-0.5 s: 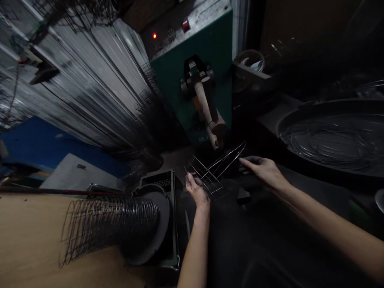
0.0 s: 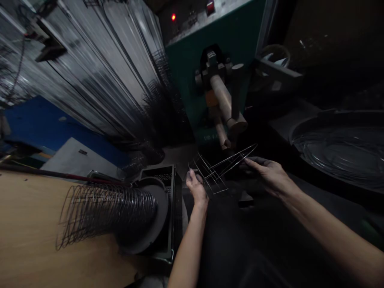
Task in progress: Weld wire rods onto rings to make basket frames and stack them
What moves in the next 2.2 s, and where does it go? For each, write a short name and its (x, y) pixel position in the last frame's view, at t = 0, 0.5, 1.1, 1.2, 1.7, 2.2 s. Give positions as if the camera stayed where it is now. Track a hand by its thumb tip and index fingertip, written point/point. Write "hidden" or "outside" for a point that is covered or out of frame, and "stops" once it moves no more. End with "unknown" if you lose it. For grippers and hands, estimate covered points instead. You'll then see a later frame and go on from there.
left hand: (191, 168)/(196, 174) (191, 165)/(195, 171) (191, 162)/(197, 168) (191, 161)/(197, 168) (191, 160)/(197, 165) (190, 160)/(195, 165)
right hand: (240, 159)/(243, 161) (239, 159)/(239, 159) (239, 157)/(238, 156) (239, 157)/(238, 155) (245, 159)/(244, 157) (257, 166)/(254, 161)

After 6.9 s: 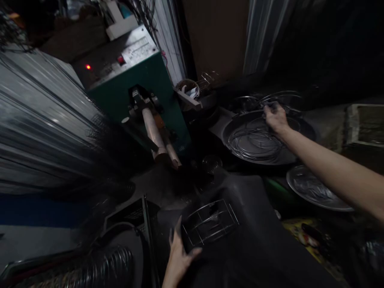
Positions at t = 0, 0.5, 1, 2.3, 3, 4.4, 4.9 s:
round wire basket frame: (210, 223) (214, 228) (214, 228) (198, 211) (188, 195) (186, 188) (184, 190)
curved wire rod: (269, 106) (201, 156) (210, 164) (202, 174) (190, 167) (195, 172) hidden
left hand: (195, 243)/(182, 221) (206, 197)/(213, 195) (203, 203)/(205, 205) (197, 214)/(180, 199) (185, 195)/(165, 182) (180, 188)/(160, 171) (180, 188)/(161, 170)
right hand: (264, 109)/(266, 110) (204, 168)/(208, 168) (242, 153)/(243, 153) (188, 177)/(186, 178) (178, 162)/(177, 163) (176, 160)/(179, 155) unknown

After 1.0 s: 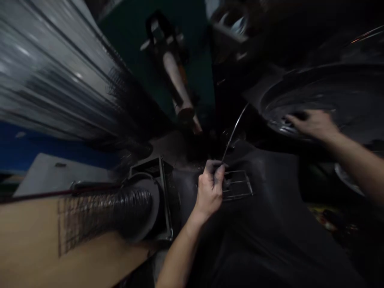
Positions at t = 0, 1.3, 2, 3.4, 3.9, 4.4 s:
round wire basket frame: (232, 186) (212, 172) (205, 157) (203, 151) (201, 152) (200, 149)
curved wire rod: (235, 130) (222, 141) (209, 132) (213, 138) hidden hidden
left hand: (223, 165)/(224, 168) (210, 176)/(195, 160) (201, 157)/(182, 142) (197, 149)/(177, 130) stops
right hand: (283, 121)/(283, 122) (207, 141)/(205, 140) (198, 123)/(197, 124) (196, 121)/(200, 116) unknown

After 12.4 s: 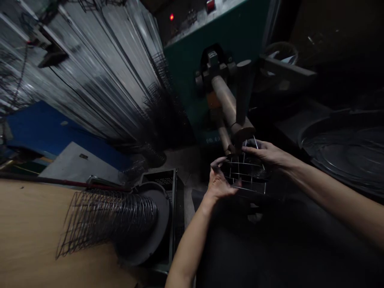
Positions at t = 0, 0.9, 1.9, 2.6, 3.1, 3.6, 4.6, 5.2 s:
round wire basket frame: (245, 174) (245, 173) (236, 169) (261, 188) (290, 268) outside (277, 270) (279, 269)
curved wire rod: (245, 149) hidden hidden (257, 156) (269, 180) (249, 186) (237, 152) (258, 181)
curved wire rod: (256, 142) (256, 150) hidden (266, 157) (272, 181) (251, 187) (239, 153) (260, 184)
left hand: (241, 181)/(224, 161) (235, 170)/(221, 152) (225, 167)/(208, 149) (249, 179)/(253, 178) (243, 186)/(245, 196) (234, 193)/(238, 182) (227, 159)/(229, 156) (239, 193)/(240, 201)

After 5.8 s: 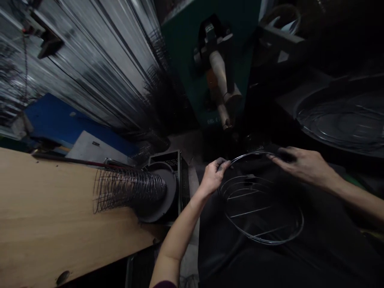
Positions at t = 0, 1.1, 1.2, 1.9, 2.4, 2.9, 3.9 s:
round wire basket frame: (262, 210) (265, 214) (262, 213) (261, 222) (260, 214) (265, 207) (265, 205)
curved wire rod: (251, 154) (239, 158) (237, 157) (234, 141) (234, 132) (234, 127) (233, 125)
curved wire rod: (253, 155) (261, 163) (249, 161) (236, 141) (235, 133) (236, 127) (235, 125)
left hand: (229, 161)/(231, 169) (241, 185)/(233, 184) (234, 181)/(232, 182) (218, 152)/(219, 149) (220, 138)/(223, 138) (219, 132)/(223, 136) (219, 132)/(221, 132)
right hand: (270, 155)/(273, 154) (226, 207)/(218, 191) (225, 211)/(219, 193) unknown

